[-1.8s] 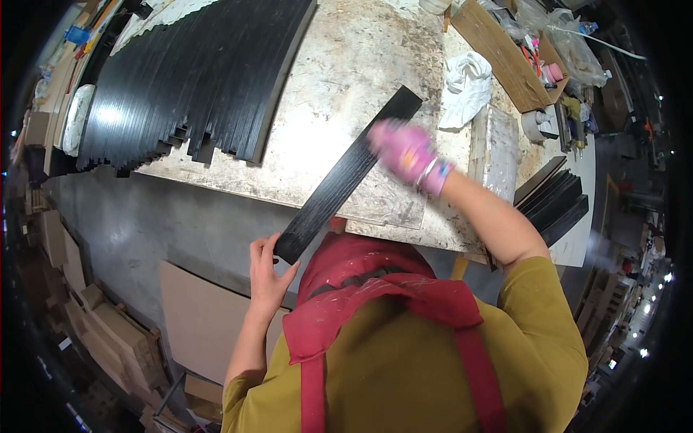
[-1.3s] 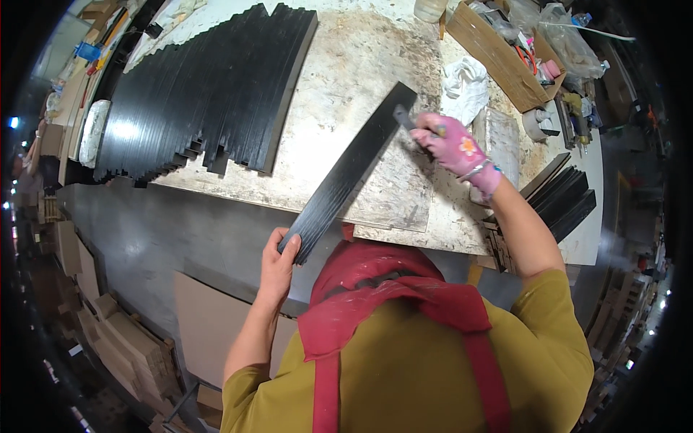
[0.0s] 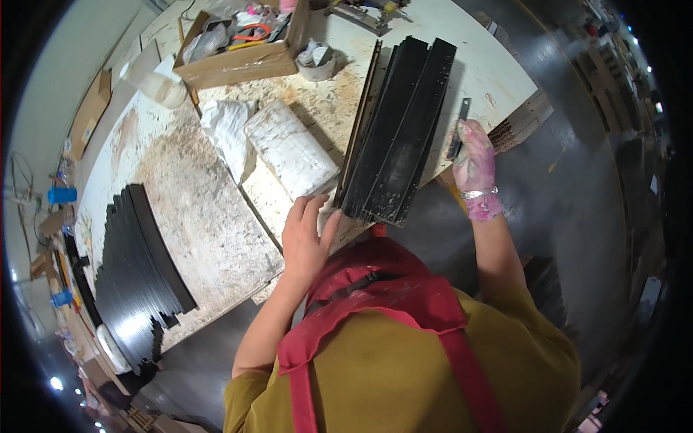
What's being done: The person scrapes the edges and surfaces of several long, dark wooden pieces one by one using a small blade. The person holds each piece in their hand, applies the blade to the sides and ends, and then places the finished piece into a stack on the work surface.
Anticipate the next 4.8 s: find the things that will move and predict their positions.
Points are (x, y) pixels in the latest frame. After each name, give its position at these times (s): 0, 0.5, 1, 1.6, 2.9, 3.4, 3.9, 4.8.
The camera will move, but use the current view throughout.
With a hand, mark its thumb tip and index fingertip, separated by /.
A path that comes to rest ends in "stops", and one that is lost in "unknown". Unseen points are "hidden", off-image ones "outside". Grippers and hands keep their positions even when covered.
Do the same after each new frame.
small metal scraper blade: (460, 124) (414, 79) (460, 38) (451, 44) (369, 206) (366, 212) (372, 196) (387, 184)
long black wooden slat: (384, 128) (391, 125) (414, 124) (411, 123) (404, 132) stops
left hand: (346, 218)/(330, 196) (376, 221)/(354, 193) (379, 223)/(356, 196) (378, 223)/(356, 197) (391, 215)/(338, 186) (390, 214)/(338, 184) (388, 215)/(336, 183) (387, 220)/(333, 186)
right hand: (462, 122)/(457, 124) (431, 91)/(434, 96) (455, 51)/(457, 57) (456, 54)/(456, 55) (393, 204)/(394, 200) (394, 211)/(392, 209) (398, 191)/(397, 187) (406, 191)/(410, 188)

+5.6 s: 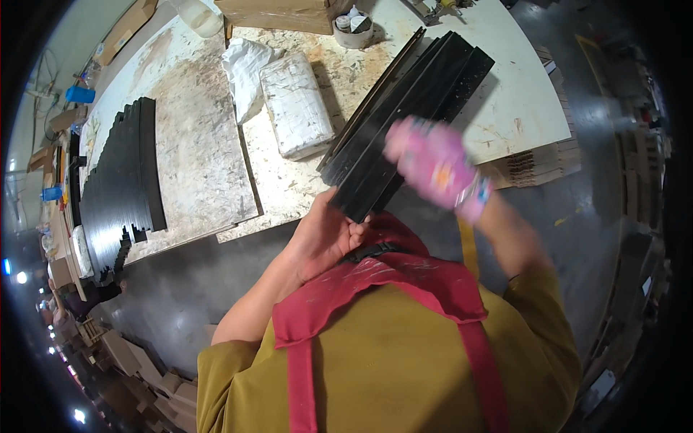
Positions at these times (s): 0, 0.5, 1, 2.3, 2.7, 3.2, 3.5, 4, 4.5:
small metal scraper blade: hidden hidden (472, 77) (428, 136) (474, 84) (494, 62) (502, 53) (476, 64) (443, 88)
long black wooden slat: (403, 130) (391, 141) (384, 150) (157, 158) stops
long black wooden slat: (463, 87) (463, 87) (463, 87) (463, 87) (433, 129) (438, 113) (443, 114) (441, 115) (434, 119)
left hand: (335, 185)/(369, 203) (306, 206)/(340, 215) (313, 197)/(346, 209) (334, 215)/(342, 201) (362, 219)/(376, 205) (360, 223)/(373, 209) stops
right hand: (398, 160)/(397, 160) (446, 79)/(446, 79) (468, 57)/(468, 58) (434, 157)/(439, 157) (471, 112)/(471, 110) (472, 93)/(471, 94) (506, 61)/(506, 64) (485, 81)/(486, 83) (455, 110)/(456, 111)

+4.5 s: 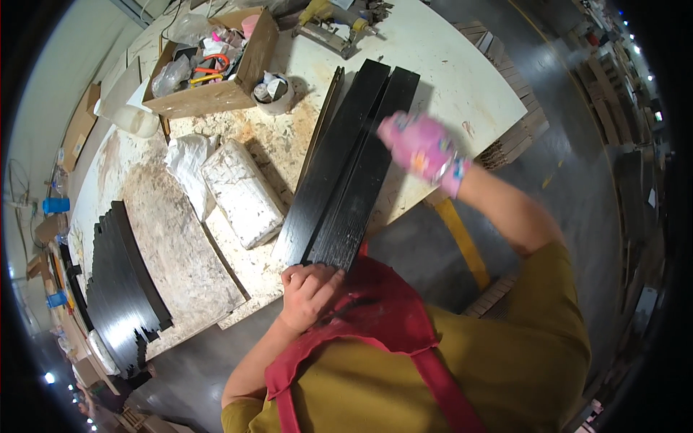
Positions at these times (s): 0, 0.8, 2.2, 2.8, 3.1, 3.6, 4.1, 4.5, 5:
small metal scraper blade: (371, 127) (406, 73) (344, 245) (340, 260) (355, 212) (331, 256) (330, 257) (365, 252) (415, 243)
long black wooden slat: (366, 173) (367, 169) (356, 190) (355, 201) (355, 208) (363, 193) (360, 192) (359, 194) (360, 212)
left hand: (332, 290)/(341, 276) (335, 286)/(342, 272) (339, 278)/(341, 274) (335, 278)/(333, 273) (365, 185)/(377, 160) (376, 180)/(389, 149) (381, 180)/(391, 150) (380, 178)/(391, 147) (382, 223)/(384, 223)
right hand: (390, 146)/(392, 145) (422, 84)/(424, 85) (375, 252)/(372, 250) (370, 263)/(368, 258) (378, 219)/(377, 217) (355, 271)/(355, 268) (357, 275)/(353, 272) (365, 277)/(362, 271) (418, 257)/(420, 261)

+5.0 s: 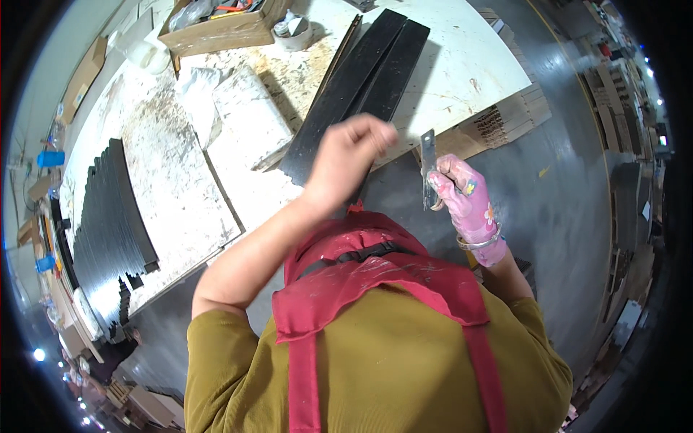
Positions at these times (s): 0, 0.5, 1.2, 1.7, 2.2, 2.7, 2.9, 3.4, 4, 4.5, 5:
small metal scraper blade: (429, 162) (457, 190) (452, 23) (418, 67) (323, 139) (194, 228) (193, 121) (150, 224) (166, 238) (196, 258) (227, 214)
long black wooden slat: (388, 95) (388, 95) (395, 89) (367, 98) (200, 169) (184, 231) (176, 242) (154, 248) (150, 203) (182, 182) (170, 193)
left hand: (399, 135)/(399, 139) (411, 164)/(406, 172) (350, 195)/(341, 153) (314, 145)/(359, 152) (204, 237)/(239, 219) (203, 281)/(223, 269) (192, 291)/(213, 280) (156, 264)/(177, 247) (147, 203)/(168, 205) (183, 198)/(202, 189) (188, 247)/(180, 243)
right hand: (432, 175)/(432, 183) (458, 197)/(459, 201) (451, 33)/(453, 37) (425, 72)/(427, 77) (338, 142)/(346, 145) (208, 216)/(205, 214) (201, 126)/(206, 121) (156, 230)/(163, 224) (199, 259)/(182, 247) (224, 268)/(215, 262) (238, 233)/(247, 223)

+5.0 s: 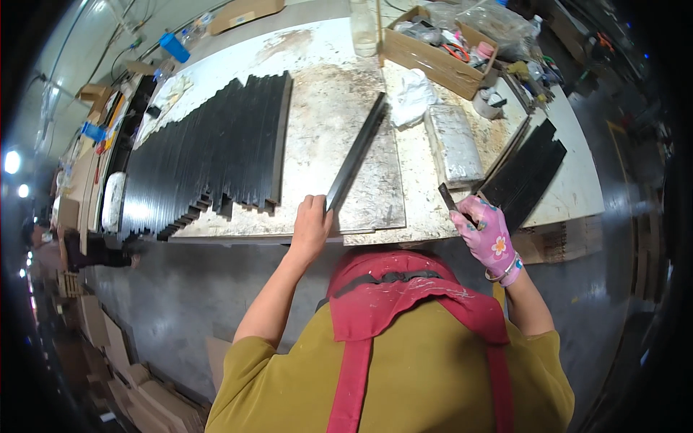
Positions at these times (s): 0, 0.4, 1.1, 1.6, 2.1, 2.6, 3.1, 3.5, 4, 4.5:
small metal scraper blade: (448, 200) (421, 199) (515, 182) (552, 196) hidden hidden hidden hidden (556, 122) (531, 150)
long black wooden slat: (355, 154) (320, 132) (295, 138) stops
long black wooden slat: (522, 160) (522, 160) (522, 160) (523, 169) (519, 171) (519, 172) (520, 172) (524, 170) (531, 164) (485, 169)
left hand: (332, 209)/(325, 201) (310, 185)/(301, 181) (434, 197)/(436, 187) (488, 211)/(477, 186) (479, 226)/(470, 201) (478, 228)/(470, 202) (478, 227)/(468, 202) (479, 226)/(469, 202) (501, 205)/(500, 176) (447, 210)/(471, 209)
right hand: (454, 218)/(459, 216) (424, 212)/(433, 212) (511, 197)/(514, 199) (551, 200)/(550, 205) (510, 193)/(509, 195) (551, 139)/(551, 143) (508, 198)/(508, 199) (502, 199)/(503, 199) (556, 130)/(554, 132) (535, 155)/(536, 162)

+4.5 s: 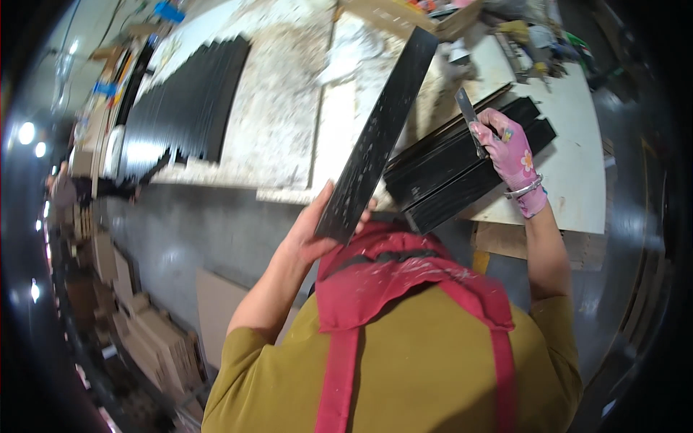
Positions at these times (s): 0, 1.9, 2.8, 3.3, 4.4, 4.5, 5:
small metal scraper blade: (469, 116) (329, 175) (356, 151) (345, 217) (318, 260) (326, 263) (345, 259)
long black wooden slat: (378, 135) (330, 138) (342, 146) (306, 157) (282, 198) (286, 196) (292, 182)
left hand: (326, 178)/(365, 181) (321, 167)/(346, 170) (340, 176)/(359, 177) (307, 224)/(298, 211) (294, 232)/(285, 221) (296, 226)/(285, 217) (301, 224)/(290, 214)
right hand: (472, 124)/(477, 134) (347, 200)/(345, 198) (366, 163)/(375, 160) (359, 226)/(365, 227) (326, 279)/(336, 278) (333, 280)/(341, 279) (348, 274)/(356, 276)

